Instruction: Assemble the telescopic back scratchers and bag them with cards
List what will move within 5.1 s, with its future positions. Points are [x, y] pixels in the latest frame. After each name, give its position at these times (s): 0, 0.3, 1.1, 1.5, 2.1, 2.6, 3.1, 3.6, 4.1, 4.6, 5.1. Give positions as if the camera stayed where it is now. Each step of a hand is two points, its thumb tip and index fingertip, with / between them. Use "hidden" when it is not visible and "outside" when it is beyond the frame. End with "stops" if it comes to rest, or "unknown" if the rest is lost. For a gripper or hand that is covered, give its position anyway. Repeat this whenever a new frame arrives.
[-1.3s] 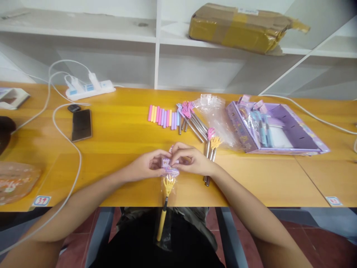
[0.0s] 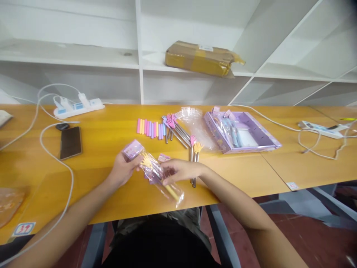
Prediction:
bagged yellow back scratcher with card: [155, 173] [169, 156] [235, 129] [227, 120] [234, 131] stops
pink handle grip: [138, 126] [138, 126] [138, 126] [138, 126] [138, 126] [138, 126] [138, 126] [134, 126] [145, 150] stops
telescopic rod with pink claw: [192, 151] [192, 151] [192, 151] [192, 151] [192, 151] [192, 151] [195, 153] [193, 154] [190, 146] [181, 138] [177, 141]
left hand: [145, 157]/[141, 151] [143, 155]/[142, 143] [145, 156]/[148, 152] [133, 145]/[136, 139] [132, 143]/[133, 133] [133, 146]/[135, 140] [136, 133]/[132, 125] [130, 130]/[130, 133] [142, 155]/[144, 154] [141, 155]/[140, 159] [142, 157]/[141, 161]
right hand: [163, 180]/[163, 175] [171, 167]/[176, 166] [237, 132]/[239, 128] [231, 126]/[228, 125] [198, 130]/[195, 130] [202, 131]/[199, 133] [195, 134]/[194, 135] [194, 134]/[193, 138] [198, 126]/[194, 128] [198, 125]/[195, 131] [193, 128]/[190, 134]

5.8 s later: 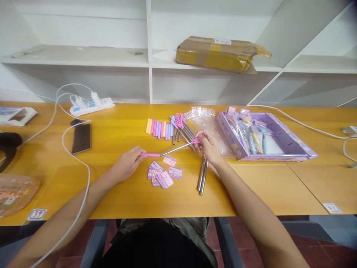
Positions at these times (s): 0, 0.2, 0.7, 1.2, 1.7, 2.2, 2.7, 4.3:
telescopic rod with pink claw: [182, 146] [181, 145] [178, 143] [179, 145] [175, 149] [173, 151] [172, 152] [182, 184]
right hand: [197, 133]/[196, 138] [198, 132]/[197, 137] [197, 133]/[196, 137] [198, 133]/[197, 137] [182, 145]/[182, 146] [179, 148]/[179, 149] [179, 150]/[179, 151] [290, 202]/[269, 190]

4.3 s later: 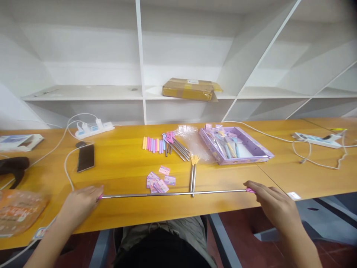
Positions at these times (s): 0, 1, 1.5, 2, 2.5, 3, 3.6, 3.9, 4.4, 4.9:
pink handle grip: hidden [123, 194] [154, 194] [156, 199] [147, 199] [108, 199] [109, 198] [117, 193] [148, 199] [150, 198]
telescopic rod with pink claw: [178, 194] [186, 185] [170, 192] [172, 198] [170, 199] [180, 194] [180, 190] [181, 184] [165, 196] [165, 196]
right hand: [257, 193]/[243, 185] [238, 182]/[234, 180] [185, 193]/[184, 195] [180, 201]/[180, 201] [183, 199]/[179, 198] [240, 189]/[236, 189] [238, 184]/[235, 183] [229, 178]/[228, 176] [178, 193]/[177, 194] [174, 198]/[169, 194]

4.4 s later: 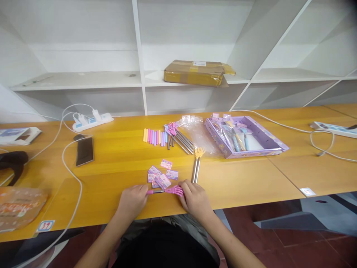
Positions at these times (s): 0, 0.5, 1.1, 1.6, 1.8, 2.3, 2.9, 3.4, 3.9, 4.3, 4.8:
pink handle grip: [149, 192] [151, 192] [107, 190] [114, 194] [119, 191] [155, 199] [146, 157] [143, 157] [144, 161] [147, 161] [171, 155]
telescopic rod with pink claw: [166, 191] [167, 191] [182, 185] [185, 187] [189, 186] [173, 194] [157, 146] [150, 147] [149, 147] [154, 149] [166, 137]
clear plastic bag: hidden hidden hidden hidden hidden hidden [194, 128] [196, 131] [160, 126] [148, 143] [126, 134]
left hand: [145, 189]/[144, 194] [151, 193]/[150, 193] [100, 185]/[99, 192] [114, 191]/[112, 194] [121, 194]/[118, 193] [148, 202]/[151, 195] [147, 158]/[147, 159] [145, 157]/[145, 156] [149, 164]/[154, 164] [156, 168]/[155, 173] [140, 155]/[140, 161]
right hand: [180, 188]/[179, 189] [176, 193]/[171, 189] [255, 182]/[243, 175] [247, 183]/[242, 176] [247, 183]/[242, 178] [185, 188]/[185, 184] [199, 138]/[202, 136] [205, 138]/[208, 134] [167, 141]/[168, 143] [154, 154]/[157, 158] [167, 146]/[165, 151]

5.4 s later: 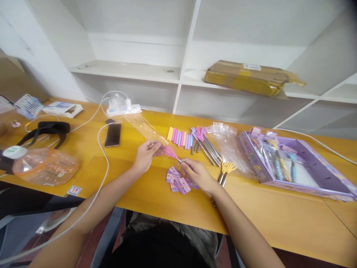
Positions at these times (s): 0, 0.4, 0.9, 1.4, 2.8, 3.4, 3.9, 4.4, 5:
pink handle grip: [186, 167] [185, 166] [183, 168] [175, 159] [170, 160] [166, 150] [168, 153] [173, 156] [174, 156]
telescopic rod with pink claw: [175, 156] [174, 157] [172, 156] [162, 146] [157, 139] [157, 131] [163, 135] [170, 136] [169, 135]
clear plastic bag: [142, 125] [146, 126] [155, 128] [147, 126] [151, 130] [160, 140] [164, 141] [170, 140] [169, 137]
left hand: [161, 143]/[159, 144] [166, 148]/[165, 148] [170, 154]/[171, 154] [163, 144]/[163, 148] [166, 146]/[166, 150] [176, 161]/[174, 165] [172, 155]/[172, 150] [178, 170]/[178, 161] [177, 168]/[178, 164]
right hand: [181, 162]/[179, 168] [180, 163]/[177, 167] [178, 164]/[175, 154] [178, 165]/[183, 176] [175, 172]/[175, 161] [173, 179]/[175, 157] [177, 173]/[176, 173] [177, 166]/[178, 166] [176, 166]/[181, 173]

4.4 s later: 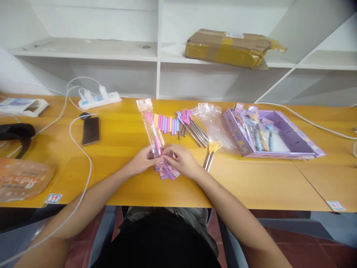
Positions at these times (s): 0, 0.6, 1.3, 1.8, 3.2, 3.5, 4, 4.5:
pink handle grip: [157, 146] [158, 147] [166, 174] [157, 208] [156, 218] [156, 220] stops
telescopic rod with pink claw: [152, 125] [150, 124] [174, 146] [158, 175] [159, 183] [160, 185] stops
clear plastic bag: [152, 130] [150, 127] [171, 156] [157, 191] [158, 198] [158, 201] stops
small pink printed card: hidden hidden hidden [177, 155] [167, 147] [166, 147] [165, 147] [174, 147]
left hand: [164, 160]/[164, 151] [162, 158]/[164, 154] [166, 173]/[168, 174] [159, 152]/[159, 144] [161, 154]/[155, 145] [162, 159]/[162, 148] [162, 158]/[165, 154] [163, 160]/[166, 154]
right hand: [162, 156]/[164, 156] [160, 156]/[168, 162] [169, 145]/[171, 148] [159, 175]/[161, 180] [169, 148]/[167, 149] [170, 148]/[166, 148] [171, 149]/[163, 141] [174, 147]/[172, 142]

